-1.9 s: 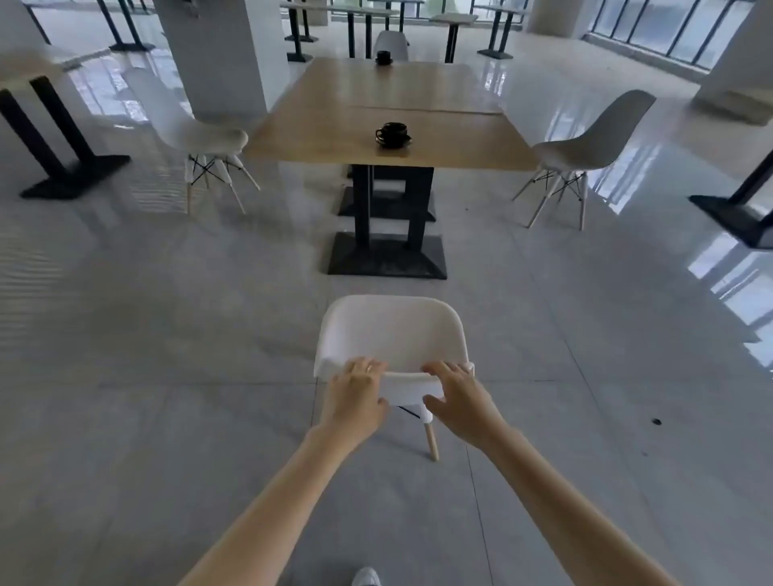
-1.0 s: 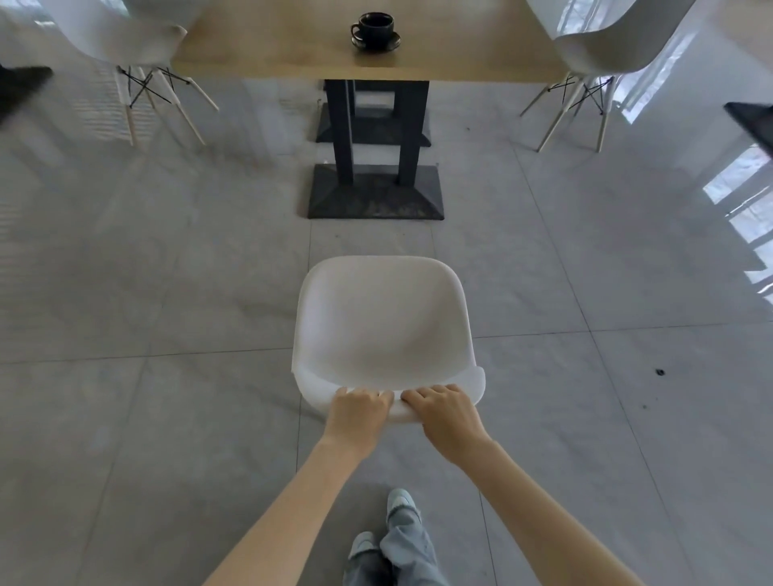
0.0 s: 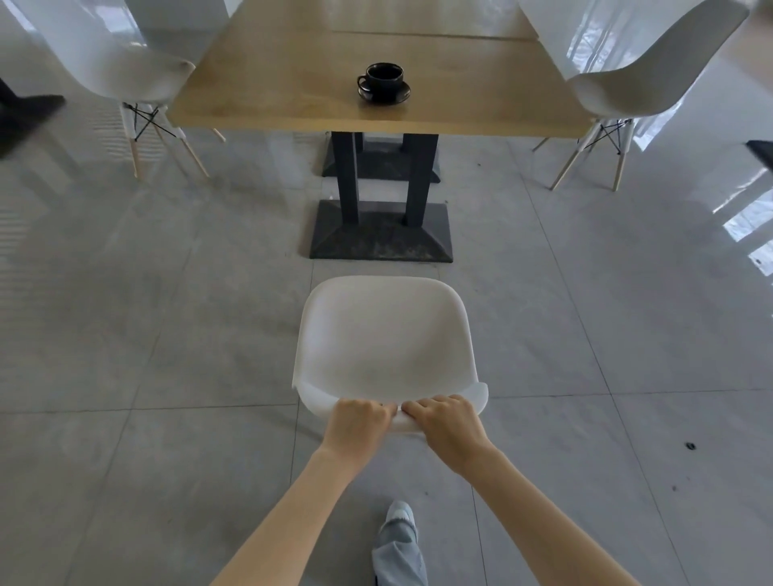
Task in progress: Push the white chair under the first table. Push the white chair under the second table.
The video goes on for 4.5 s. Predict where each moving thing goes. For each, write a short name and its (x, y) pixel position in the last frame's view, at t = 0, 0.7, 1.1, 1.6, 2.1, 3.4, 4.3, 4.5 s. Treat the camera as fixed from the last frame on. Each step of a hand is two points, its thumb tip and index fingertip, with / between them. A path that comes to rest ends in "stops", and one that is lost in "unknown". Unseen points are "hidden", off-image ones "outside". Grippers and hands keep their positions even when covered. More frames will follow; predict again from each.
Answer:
white plastic chair: (388, 350) (386, 292) (384, 249) (382, 218) (383, 211) (370, 219) stops
left hand: (365, 465)/(374, 444) (367, 360)/(377, 346) (366, 298)/(373, 281) (364, 253)/(370, 237) (369, 234)/(375, 225) (176, 80)/(162, 77) outside outside
right hand: (433, 431)/(416, 423) (429, 364)/(414, 344) (418, 304)/(407, 284) (411, 236)/(399, 232) (408, 216)/(398, 215) (195, 50)/(188, 40) outside outside

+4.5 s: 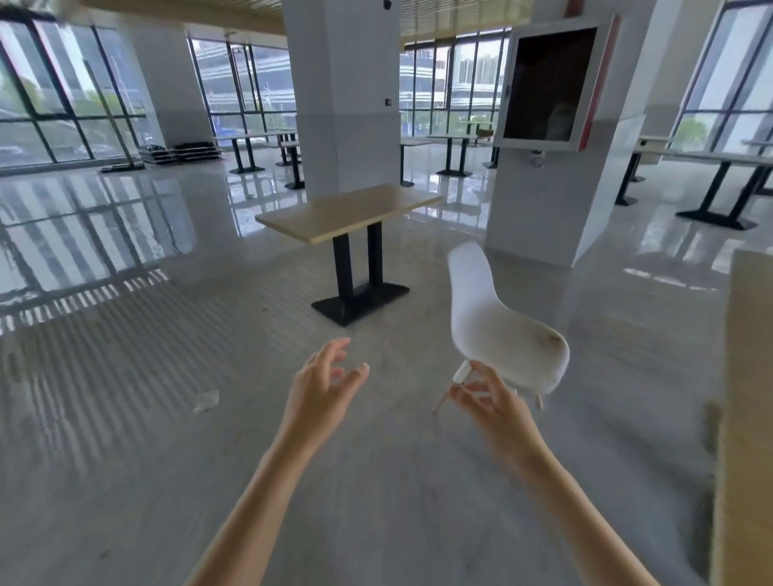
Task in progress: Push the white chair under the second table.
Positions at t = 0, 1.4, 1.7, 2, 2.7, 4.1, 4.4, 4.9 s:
white chair with stained seat: (501, 332) (501, 332) (501, 332) (501, 332) (498, 324) (579, 346) (604, 354) (650, 369)
left hand: (364, 361)/(351, 334) (431, 206)/(437, 200) (458, 211)/(469, 207) (470, 219)/(483, 217) (464, 257)/(469, 263) (530, 283)/(535, 279) (552, 290)/(557, 288) (593, 301)/(599, 301)
right hand: (448, 386)/(464, 360) (448, 217)/(462, 216) (465, 224)/(479, 225) (467, 228)/(480, 230) (457, 261)/(466, 265) (517, 293)/(527, 287) (541, 302)/(551, 295) (582, 315)/(594, 309)

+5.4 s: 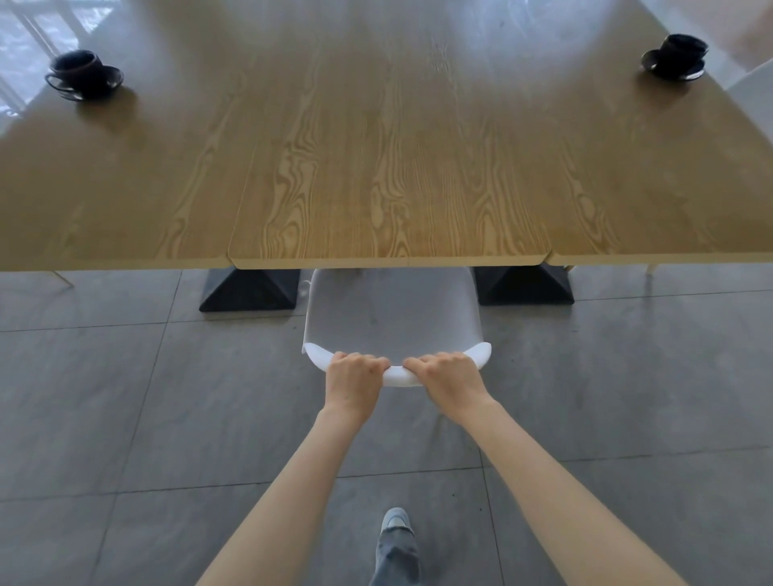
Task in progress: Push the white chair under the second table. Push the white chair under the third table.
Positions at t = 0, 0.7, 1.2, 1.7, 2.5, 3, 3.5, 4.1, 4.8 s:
white chair with stained seat: (395, 320) (395, 330) (395, 351) stops
left hand: (358, 402)/(371, 398) (383, 394)/(361, 353) outside/(221, 559) outside outside outside outside outside outside
right hand: (433, 377)/(421, 372) (406, 394)/(405, 359) outside/(256, 583) outside outside outside outside outside outside

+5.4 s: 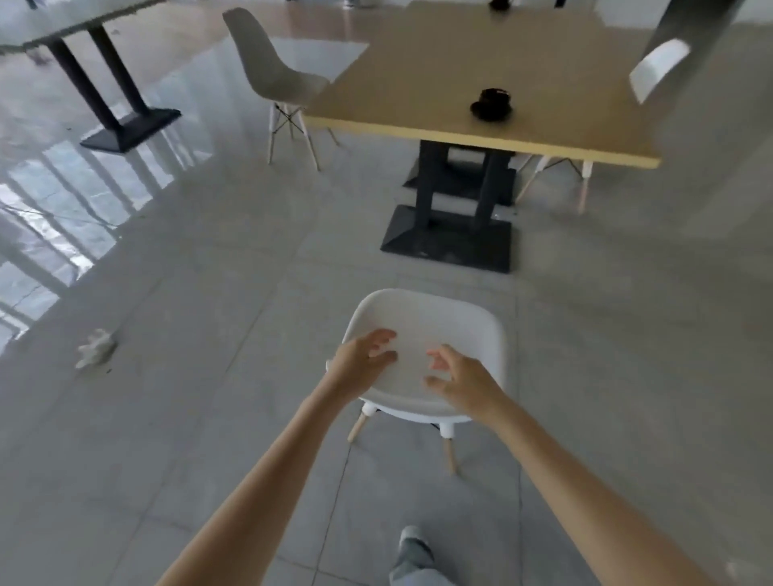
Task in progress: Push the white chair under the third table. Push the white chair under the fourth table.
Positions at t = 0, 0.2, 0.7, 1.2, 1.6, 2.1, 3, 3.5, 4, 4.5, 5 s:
white plastic chair: (420, 359) (420, 359) (418, 360) (421, 357) (428, 331) (437, 302) (448, 267) (452, 251) (455, 246) (455, 244) (456, 231)
left hand: (392, 358)/(396, 336) (400, 379)/(412, 357) (379, 399)/(392, 401) (380, 386)/(394, 391) (395, 344)/(407, 348) (416, 295)/(426, 300) (437, 233)/(444, 240) (440, 207)/(447, 214) (444, 196)/(451, 203) (453, 195)/(451, 192) (435, 176)/(424, 163)
right hand: (422, 379)/(426, 354) (416, 403)/(421, 370) (421, 416)/(417, 405) (432, 444)/(423, 423) (446, 391)/(435, 371) (462, 336)/(451, 317) (472, 266)/(467, 249) (478, 237)/(469, 223) (481, 225)/(471, 213) (468, 198)/(469, 200) (442, 184)/(450, 173)

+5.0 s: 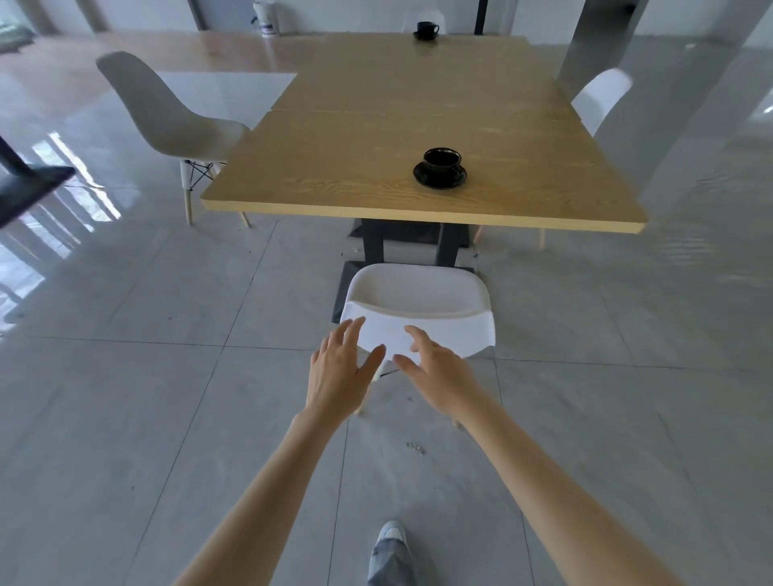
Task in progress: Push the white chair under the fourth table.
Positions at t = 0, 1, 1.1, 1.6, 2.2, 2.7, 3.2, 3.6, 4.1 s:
left hand: (382, 342)/(362, 313) outside outside outside outside outside outside outside outside
right hand: (393, 352)/(403, 322) outside outside outside outside outside outside outside/(5, 6) (41, 4)/(54, 2)

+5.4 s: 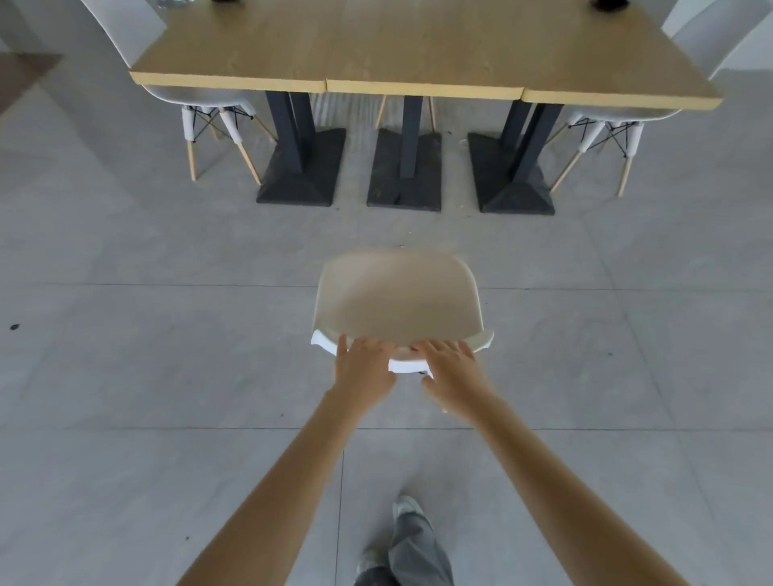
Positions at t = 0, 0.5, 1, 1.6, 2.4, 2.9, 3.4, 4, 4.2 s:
off-white plastic chair: (399, 312) (401, 310) (398, 292) (401, 245) (399, 196) (396, 177) (395, 168) (395, 160) (391, 158)
left hand: (386, 365)/(393, 342) (385, 340)/(393, 339) (378, 307)/(386, 311) (389, 232)/(397, 237) (390, 172)/(396, 172) (374, 165)/(383, 153) (378, 122)/(386, 129) (381, 111)/(388, 118) (364, 133)/(373, 121)
right hand: (427, 369)/(412, 340) (429, 370)/(410, 354) (423, 319)/(398, 302) (429, 269)/(414, 250) (423, 194)/(411, 178) (415, 167)/(403, 152) (412, 152)/(400, 139) (411, 139)/(399, 126) (402, 138)/(392, 126)

